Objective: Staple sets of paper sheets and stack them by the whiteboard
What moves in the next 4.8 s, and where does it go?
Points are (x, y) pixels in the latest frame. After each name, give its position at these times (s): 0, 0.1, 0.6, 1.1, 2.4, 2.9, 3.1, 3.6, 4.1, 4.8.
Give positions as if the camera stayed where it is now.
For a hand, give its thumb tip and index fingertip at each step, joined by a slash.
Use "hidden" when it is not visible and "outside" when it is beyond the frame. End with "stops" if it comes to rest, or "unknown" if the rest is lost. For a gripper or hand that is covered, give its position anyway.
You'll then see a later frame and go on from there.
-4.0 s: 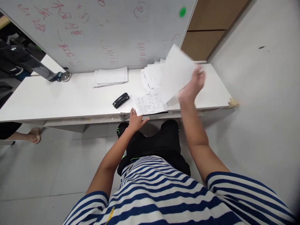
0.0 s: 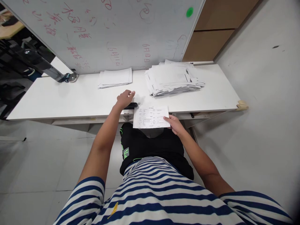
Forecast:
printed paper set: (151, 116) (151, 117) (151, 116) (151, 116) (160, 110) (118, 70) (114, 74) (116, 77) stops
blank white paper set: hidden hidden hidden hidden hidden hidden hidden hidden (172, 73) (176, 68)
left hand: (134, 92)/(132, 93) (136, 93)/(133, 92) (138, 96)/(134, 93) (139, 97)/(136, 93) (134, 101)/(129, 100) (136, 102)/(131, 100) (137, 102)/(132, 101) (138, 103)/(132, 101) (136, 102)/(130, 100) (136, 102)/(130, 101)
right hand: (162, 116)/(162, 117) (162, 118)/(162, 119) (163, 124)/(165, 129) (163, 124)/(165, 130) (176, 117)/(176, 124) (134, 75)/(137, 80) (123, 75)/(124, 75) (125, 84)/(128, 76) (166, 83)/(174, 74) (175, 77)/(181, 70)

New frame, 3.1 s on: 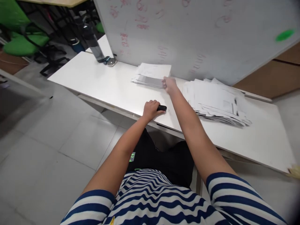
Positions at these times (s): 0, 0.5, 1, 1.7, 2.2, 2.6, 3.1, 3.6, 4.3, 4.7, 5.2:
blank white paper set: hidden hidden (218, 96) (226, 91) (226, 94) (260, 83) (200, 111) (189, 118) (191, 117) (184, 117) (181, 116)
left hand: (164, 111)/(159, 107) (165, 111)/(158, 106) (163, 110)/(158, 105) (163, 109)/(157, 105) (163, 109)/(157, 105) (163, 108)/(158, 102) (175, 113)/(178, 111) (181, 123)/(178, 118) (177, 115)/(171, 111) (175, 116)/(172, 113) (173, 115)/(169, 114)
right hand: (162, 76)/(164, 78) (161, 87)/(166, 80) (205, 103)/(219, 96) (220, 101)/(230, 95) (217, 102)/(223, 97) (242, 95)/(234, 94) (227, 128)/(207, 114) (219, 133)/(207, 123) (204, 123)/(202, 121) (198, 124)/(194, 122) (192, 130)/(192, 135)

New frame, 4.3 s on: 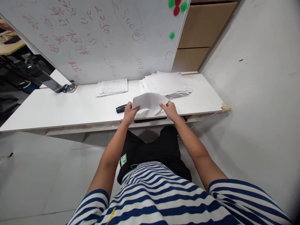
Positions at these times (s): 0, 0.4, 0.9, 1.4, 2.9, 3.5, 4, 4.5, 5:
black stapler: (123, 108) (123, 108) (123, 108) (125, 107) hidden (130, 109) stops
blank white paper set: (150, 104) (146, 106) (145, 106) (156, 115) (151, 120) (149, 120) (146, 120) stops
left hand: (140, 106)/(135, 106) (139, 108)/(138, 108) (138, 109)/(137, 110) (132, 108)/(132, 103) unknown
right hand: (159, 103)/(159, 103) (156, 106)/(155, 107) (157, 113)/(160, 117) (167, 119)/(169, 124) (163, 123)/(163, 126) (161, 123)/(161, 126) (158, 123)/(159, 127) stops

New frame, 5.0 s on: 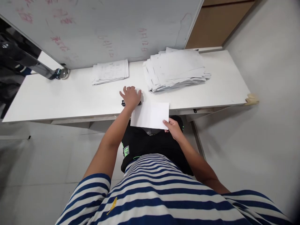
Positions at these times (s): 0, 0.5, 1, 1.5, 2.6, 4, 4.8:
blank white paper set: (150, 115) (156, 112) (164, 108) (159, 107) hidden (110, 72) (110, 72)
blank white paper set: hidden hidden hidden hidden (168, 68) (176, 62) (143, 87)
left hand: (140, 89)/(137, 88) (128, 97)/(128, 100) (127, 96)/(127, 100) (126, 96)/(126, 100) (126, 95)/(127, 99) (124, 95)/(125, 99) (130, 97)/(135, 94)
right hand: (163, 120)/(162, 122) (173, 110)/(171, 110) (185, 108)/(183, 108) (180, 107)/(178, 108) unknown

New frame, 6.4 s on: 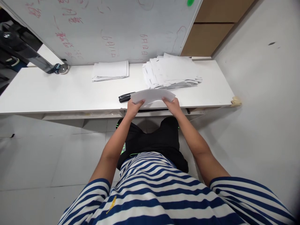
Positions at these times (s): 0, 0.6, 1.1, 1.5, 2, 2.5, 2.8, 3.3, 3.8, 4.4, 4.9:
blank white paper set: (153, 97) (151, 98) (166, 108) (160, 107) (151, 108) (146, 109) (146, 109) (146, 111) (145, 111) (158, 90) (157, 96)
left hand: (144, 100)/(141, 98) (142, 102)/(140, 106) (134, 100)/(130, 93) (132, 100)/(130, 97) (132, 101)/(130, 97) (133, 102)/(131, 98) (133, 91)/(131, 93) (137, 90)/(133, 87) (134, 86)/(132, 87) (129, 98)/(125, 97) (128, 97)/(123, 95)
right hand: (162, 98)/(161, 98) (159, 103)/(159, 103) (171, 113)/(172, 113) (167, 113)/(168, 113) (158, 113)/(158, 112) (154, 113)/(154, 112) (154, 113)/(154, 113) (156, 112)/(154, 116) (155, 115)/(154, 115) (171, 92)/(170, 94) (170, 99)/(169, 101)

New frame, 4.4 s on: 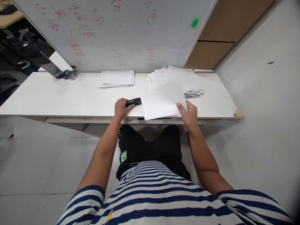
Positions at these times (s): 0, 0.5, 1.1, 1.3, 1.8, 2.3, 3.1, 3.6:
blank white paper set: (164, 100) (162, 105) (123, 72) (120, 77) stops
left hand: (133, 105)/(129, 103) (132, 104)/(128, 102) (132, 103)/(126, 96) stops
right hand: (176, 103)/(175, 104) (175, 109)/(173, 110) (136, 77)/(136, 78) (126, 78)/(131, 76) (136, 84)/(137, 78) (172, 86)/(176, 84) (178, 85)/(176, 87) (180, 83)/(177, 86)

